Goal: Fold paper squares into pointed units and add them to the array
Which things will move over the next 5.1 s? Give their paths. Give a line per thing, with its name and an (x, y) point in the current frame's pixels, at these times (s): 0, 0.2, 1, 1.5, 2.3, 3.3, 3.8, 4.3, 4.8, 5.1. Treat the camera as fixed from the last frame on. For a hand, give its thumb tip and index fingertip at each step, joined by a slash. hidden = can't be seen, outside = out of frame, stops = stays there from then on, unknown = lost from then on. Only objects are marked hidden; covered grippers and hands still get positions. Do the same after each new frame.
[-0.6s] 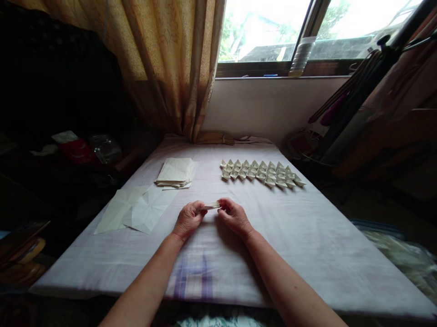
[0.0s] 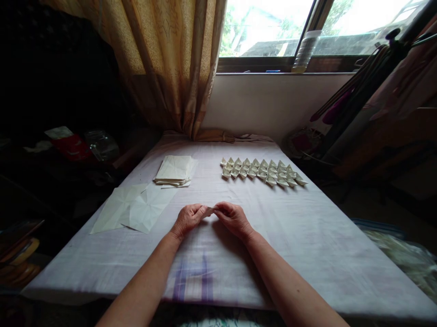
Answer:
small folded white paper: (209, 212) (209, 212) (212, 214) (213, 217) (209, 216) (212, 203) (214, 205) (210, 201) stops
left hand: (208, 207)/(209, 215) (208, 210)/(209, 218) (209, 215)/(213, 215) (212, 214)/(212, 215) (211, 214)/(209, 215) (203, 206)/(201, 206) (206, 214)/(206, 205) (200, 206)/(203, 204) (205, 204)/(201, 208) (204, 202)/(197, 207)
right hand: (215, 211)/(214, 212) (214, 212)/(213, 213) (218, 210)/(218, 215) (215, 216)/(215, 219) (211, 216)/(213, 223) (221, 207)/(221, 212) (223, 204)/(222, 203) (223, 209)/(219, 205) (218, 202)/(221, 207) (218, 202)/(219, 205)

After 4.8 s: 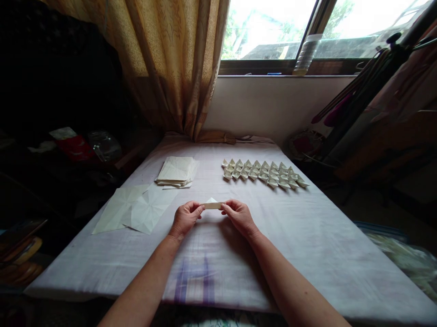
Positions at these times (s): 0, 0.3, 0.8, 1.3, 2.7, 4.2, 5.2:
left hand: (206, 206)/(202, 209) (206, 203)/(199, 208) (201, 202)/(195, 203) (205, 203)/(200, 204) (205, 201)/(204, 202) (204, 205)/(203, 206) (205, 204)/(206, 205)

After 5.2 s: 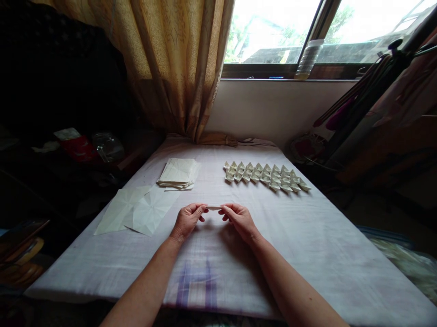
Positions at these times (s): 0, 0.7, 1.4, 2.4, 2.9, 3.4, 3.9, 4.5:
right hand: (222, 205)/(220, 209) (218, 210)/(218, 208) (218, 208)/(217, 204) (218, 213)/(213, 207) (214, 213)/(210, 210) (215, 211)/(210, 209) (221, 210)/(217, 209) (210, 219)/(206, 215)

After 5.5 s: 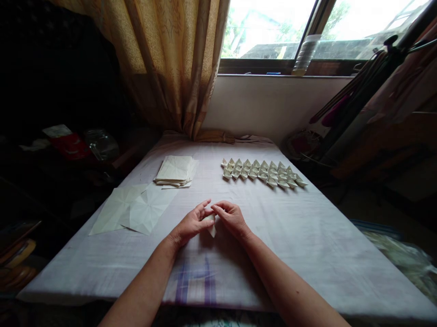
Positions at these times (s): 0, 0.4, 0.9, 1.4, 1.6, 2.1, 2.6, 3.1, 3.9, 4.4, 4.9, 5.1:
small folded white paper: (211, 223) (209, 220) (207, 218) (209, 213) (206, 209) (206, 210) (205, 209) (207, 211) (205, 219) (206, 217) (206, 218) (206, 214)
left hand: (215, 223)/(213, 200) (211, 215)/(208, 199) (216, 221)/(215, 204) (215, 217)/(214, 209) (210, 210)/(209, 206) (211, 208)/(208, 208) (211, 208)/(208, 210) (211, 206)/(208, 208) (209, 205)/(206, 212) (210, 208)/(207, 209) (208, 208)/(205, 209) (209, 206)/(204, 205)
right hand: (213, 208)/(210, 211) (211, 210)/(209, 211) (211, 210)/(212, 213) (215, 203)/(214, 209) (214, 206)/(214, 214) (210, 211)/(213, 219) stops

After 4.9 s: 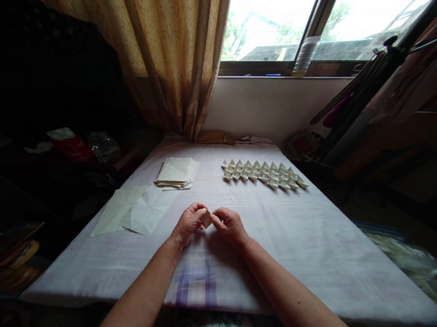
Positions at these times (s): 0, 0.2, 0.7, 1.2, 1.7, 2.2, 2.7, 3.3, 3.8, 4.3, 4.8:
small folded white paper: (206, 219) (207, 215) (212, 206) (216, 203) (215, 203) (216, 202) (217, 202) (215, 202) (216, 201) (218, 201) (215, 206)
left hand: (208, 209)/(205, 210) (210, 208)/(205, 207) (209, 207)/(208, 200) (209, 212)/(218, 202) (210, 208)/(219, 199) (210, 209)/(217, 199) (212, 205)/(216, 196) (203, 211)/(210, 201) (208, 209)/(213, 202) (213, 204)/(219, 203) (214, 209)/(215, 209)
right hand: (212, 216)/(212, 222) (215, 213)/(214, 220) (221, 203)/(221, 208) (222, 201)/(220, 198) (213, 224)/(210, 208) (215, 224)/(216, 205) (214, 223)/(215, 205) (214, 223)/(214, 206) (221, 219)/(218, 206) (225, 207)/(219, 203) (220, 209)/(216, 210)

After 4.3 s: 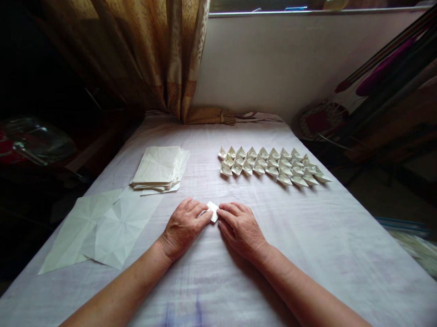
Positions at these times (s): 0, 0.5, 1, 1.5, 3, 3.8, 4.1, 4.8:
small folded white paper: (212, 212) (209, 219) (208, 219) (208, 218) (210, 220) (211, 220) (213, 209) (210, 222)
left hand: (206, 217)/(213, 213) (207, 226)/(209, 223) (201, 216)/(200, 220) (201, 215)/(200, 218) (202, 215)/(208, 212) (208, 213)/(210, 213) (210, 208)/(209, 208) (204, 226)/(205, 229)
right hand: (221, 220)/(214, 213) (215, 223)/(210, 223) (216, 213)/(218, 219) (214, 211)/(218, 218) (218, 214)/(220, 209) (226, 209)/(222, 209) (221, 213)/(221, 203) (215, 226)/(214, 231)

